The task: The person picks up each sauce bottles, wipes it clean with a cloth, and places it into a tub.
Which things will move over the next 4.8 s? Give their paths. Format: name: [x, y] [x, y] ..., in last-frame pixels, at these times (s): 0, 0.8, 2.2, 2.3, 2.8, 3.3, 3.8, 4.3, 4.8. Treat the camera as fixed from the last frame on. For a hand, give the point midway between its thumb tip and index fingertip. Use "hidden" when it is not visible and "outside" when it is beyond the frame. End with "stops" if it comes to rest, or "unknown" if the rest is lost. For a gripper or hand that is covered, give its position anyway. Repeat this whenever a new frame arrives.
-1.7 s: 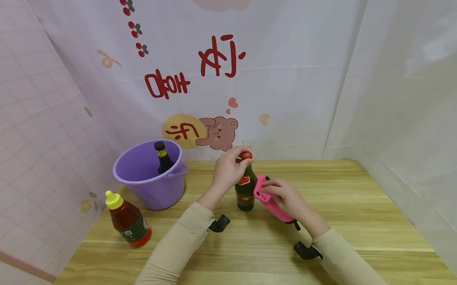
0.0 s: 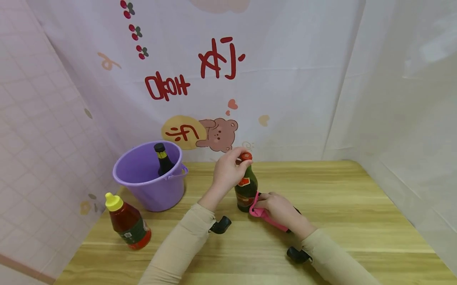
pink cloth: [269, 215] [268, 215] [264, 222] [265, 221] [279, 183] [266, 186] [270, 199] [268, 210] [266, 215]
right hand: [260, 210] [257, 213] [255, 225] [256, 222] [273, 177] [259, 177] [264, 191] [261, 204] [255, 212]

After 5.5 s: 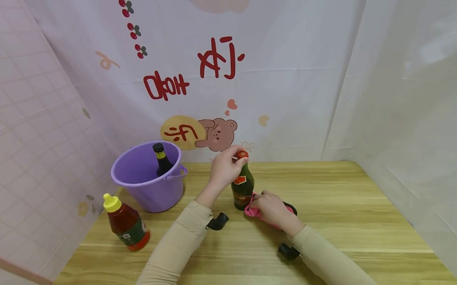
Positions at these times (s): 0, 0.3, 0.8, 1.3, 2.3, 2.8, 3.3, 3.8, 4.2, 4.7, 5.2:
pink cloth: [265, 214] [266, 213] [268, 212] [275, 203] [265, 186] [267, 194] [270, 203] [270, 211] [268, 215] [274, 208] [265, 181]
right hand: [255, 213] [255, 213] [260, 212] [269, 194] [260, 175] [262, 185] [264, 195] [262, 201] [258, 207] [266, 198] [261, 169]

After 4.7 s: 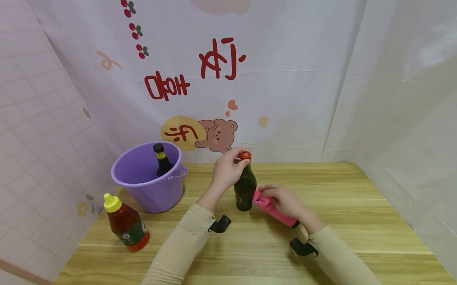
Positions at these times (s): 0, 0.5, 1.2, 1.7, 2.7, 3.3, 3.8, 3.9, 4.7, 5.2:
pink cloth: [274, 209] [266, 182] [266, 201] [268, 210] [270, 215] [280, 209] [282, 203] [282, 199] [265, 179] [267, 192]
right hand: [266, 199] [261, 170] [260, 192] [261, 203] [263, 207] [275, 196] [277, 190] [278, 188] [262, 169] [262, 181]

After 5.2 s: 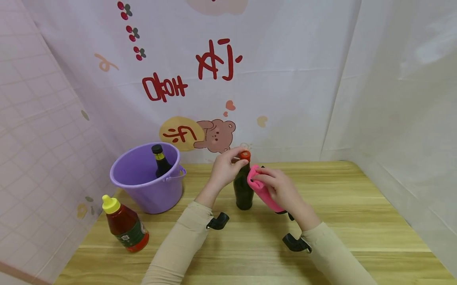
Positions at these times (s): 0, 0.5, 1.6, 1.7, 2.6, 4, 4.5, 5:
pink cloth: [265, 192] [268, 200] [266, 214] [266, 214] [267, 176] [261, 193] [262, 200] [264, 206]
right hand: [260, 180] [262, 190] [257, 209] [258, 209] [263, 165] [255, 186] [256, 195] [257, 202]

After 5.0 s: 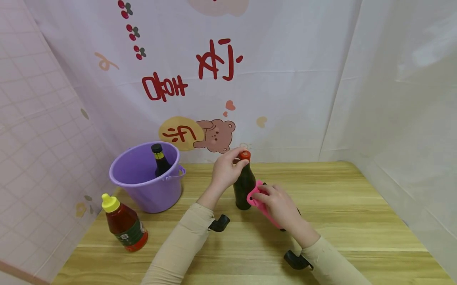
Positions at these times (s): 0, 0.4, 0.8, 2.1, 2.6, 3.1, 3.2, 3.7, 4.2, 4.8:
dark green sauce bottle with red cap: [244, 184] [244, 184] [244, 184] [244, 183] [244, 183] [229, 175] [224, 168] [187, 139] [145, 127] [131, 138]
pink cloth: [264, 207] [264, 212] [266, 216] [287, 204] [293, 201] [297, 200] stops
left hand: [249, 155] [249, 155] [249, 155] [250, 155] [250, 159] [231, 151] [224, 143] [180, 103] [129, 86] [118, 104]
right hand: [256, 202] [256, 205] [256, 207] [282, 190] [290, 187] [294, 186] stops

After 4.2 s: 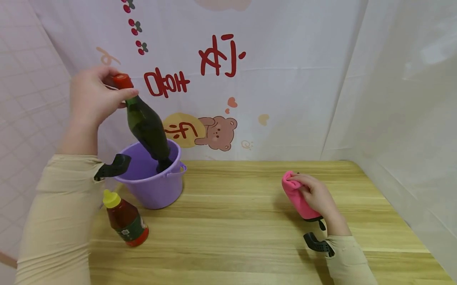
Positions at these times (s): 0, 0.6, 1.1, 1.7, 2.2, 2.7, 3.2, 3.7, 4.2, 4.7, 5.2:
dark green sauce bottle with red cap: [146, 123] [132, 134] [137, 148] [141, 159] stops
left hand: [131, 82] [119, 100] [128, 120] [133, 137] [134, 144] [131, 143] [140, 138] [151, 137] [136, 153] [112, 178] [110, 193]

